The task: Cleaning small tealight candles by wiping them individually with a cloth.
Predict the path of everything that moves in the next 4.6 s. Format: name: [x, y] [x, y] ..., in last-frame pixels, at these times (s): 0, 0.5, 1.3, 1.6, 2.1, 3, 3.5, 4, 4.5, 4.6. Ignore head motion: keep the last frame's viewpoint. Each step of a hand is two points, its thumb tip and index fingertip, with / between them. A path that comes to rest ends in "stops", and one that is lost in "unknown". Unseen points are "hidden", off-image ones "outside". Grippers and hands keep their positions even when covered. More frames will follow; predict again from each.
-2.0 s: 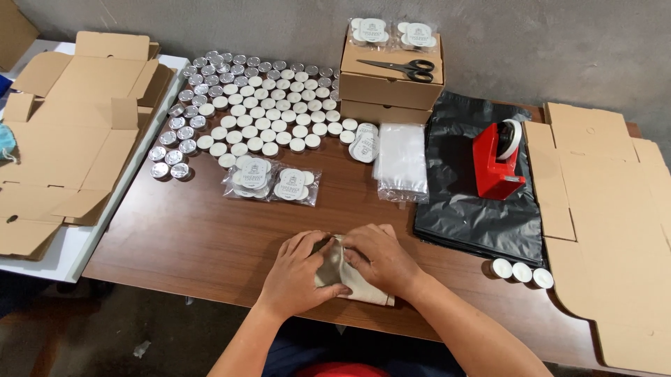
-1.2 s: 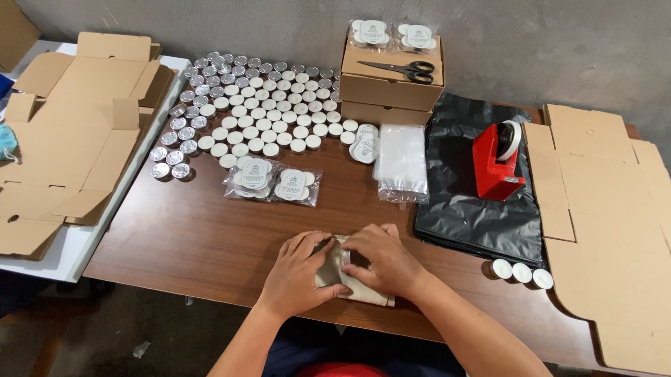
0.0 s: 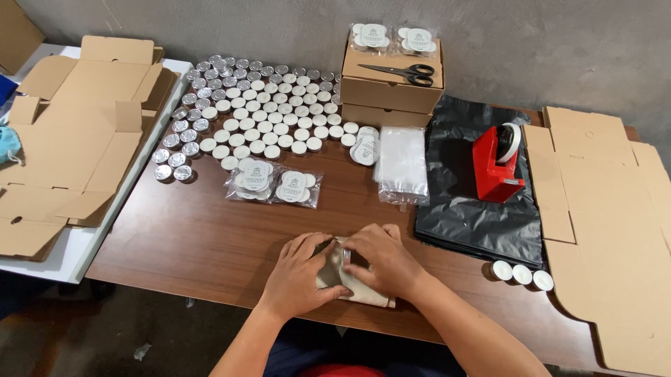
white tealight candle in metal cup: [346, 257] [349, 265] [364, 275] [388, 238] [387, 236] [483, 265] [478, 268] stops
left hand: [351, 295]/[336, 248] [351, 295]/[333, 245] [351, 293]/[334, 245] [351, 293]/[333, 247] [350, 292]/[336, 243] [348, 290]/[335, 245] [342, 290]/[330, 245] [271, 155]/[266, 149] [270, 160]/[263, 165] [273, 161]/[268, 152]
right hand: [345, 269]/[342, 249] [347, 275]/[340, 252] [370, 285]/[359, 274] [388, 245]/[379, 230] [387, 246]/[378, 225] [477, 269]/[479, 263] [361, 296]/[362, 273] stops

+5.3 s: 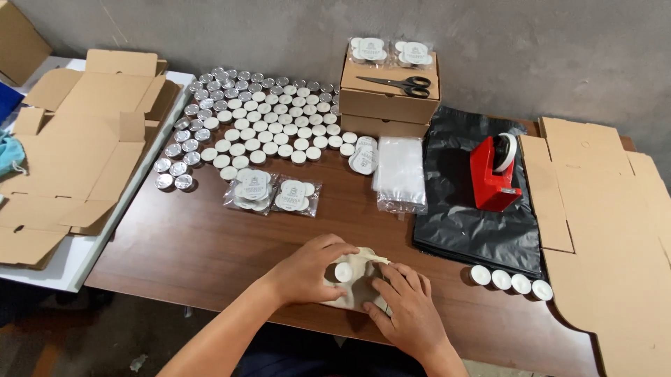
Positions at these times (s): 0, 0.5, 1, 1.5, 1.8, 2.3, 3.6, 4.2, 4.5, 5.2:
white tealight candle in metal cup: [343, 272] [346, 272] [347, 272] [368, 280] [349, 274] [350, 278] [348, 277] [352, 272] [351, 265] [351, 279]
left hand: [343, 295]/[358, 253] [344, 304]/[338, 254] stops
right hand: [367, 305]/[374, 287] [348, 290]/[342, 261] [340, 285]/[343, 263] [367, 290]/[357, 274] [347, 284]/[345, 264] [348, 287]/[349, 271] [344, 286]/[345, 275] [345, 280]/[352, 269] [344, 279]/[349, 256] [343, 290]/[347, 276]

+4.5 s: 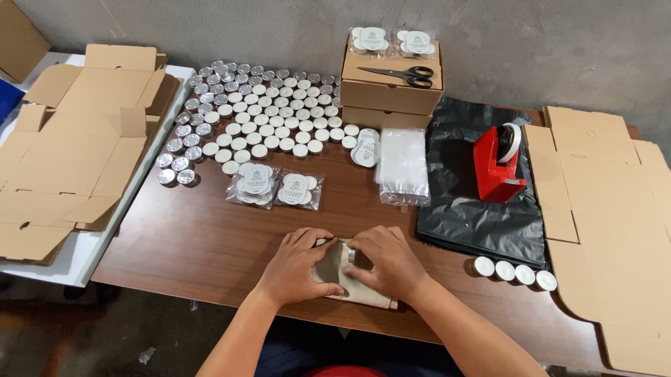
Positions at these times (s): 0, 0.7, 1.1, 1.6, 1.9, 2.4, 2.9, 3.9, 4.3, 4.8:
white tealight candle in metal cup: [351, 256] [351, 269] [350, 255] [352, 260] [352, 276] [351, 261] [352, 264] [353, 272] [352, 254] [356, 256]
right hand: [345, 270]/[349, 247] [344, 280]/[348, 266] [346, 258]/[351, 246] [350, 254]/[350, 253] [346, 285]/[352, 272] [344, 273]/[352, 256] [352, 257]/[350, 255] [349, 284]/[353, 267] [348, 262]/[351, 245] [354, 251]/[352, 246]

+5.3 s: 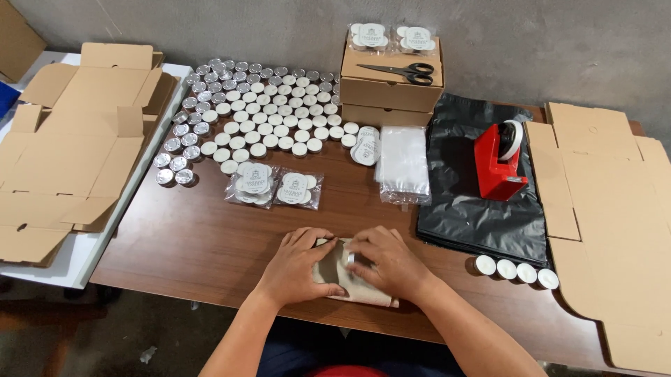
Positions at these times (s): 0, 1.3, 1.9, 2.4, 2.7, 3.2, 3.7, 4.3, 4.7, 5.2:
white tealight candle in metal cup: [350, 259] [352, 266] [349, 259] [345, 266] [360, 268] [397, 266] [394, 270] [357, 276] [361, 281] [353, 262]
right hand: [346, 266]/[350, 253] [349, 276]/[352, 260] [347, 275]/[341, 252] [346, 277]/[343, 264] [360, 273]/[356, 260] [403, 274]/[389, 260] [408, 263]/[381, 262] [351, 287]/[356, 266] [363, 296]/[350, 281] [352, 272]/[350, 253]

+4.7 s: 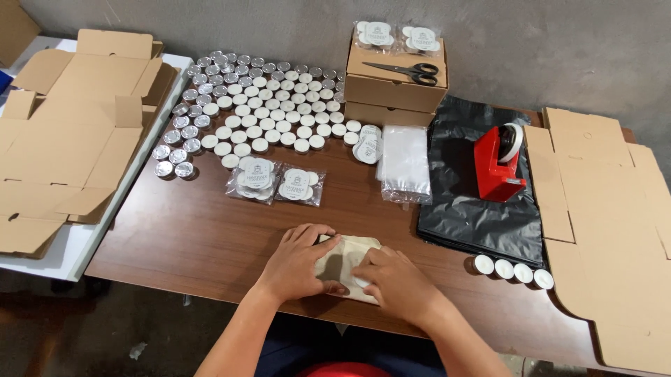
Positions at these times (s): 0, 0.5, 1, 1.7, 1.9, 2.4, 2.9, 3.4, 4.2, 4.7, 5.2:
white tealight candle in metal cup: [363, 278] [356, 258] [358, 252] [354, 255] [351, 261] [351, 259] [350, 254] [352, 253] [353, 259] [351, 253] [351, 249]
right hand: [365, 292]/[352, 278] [355, 268]/[353, 250] [354, 260]/[358, 246] [351, 264]/[351, 246] [351, 272]/[347, 252] [347, 269]/[353, 252] [350, 265]/[351, 247] [347, 266]/[350, 245] [349, 267]/[355, 254] [350, 263]/[353, 247] [346, 262]/[351, 242]

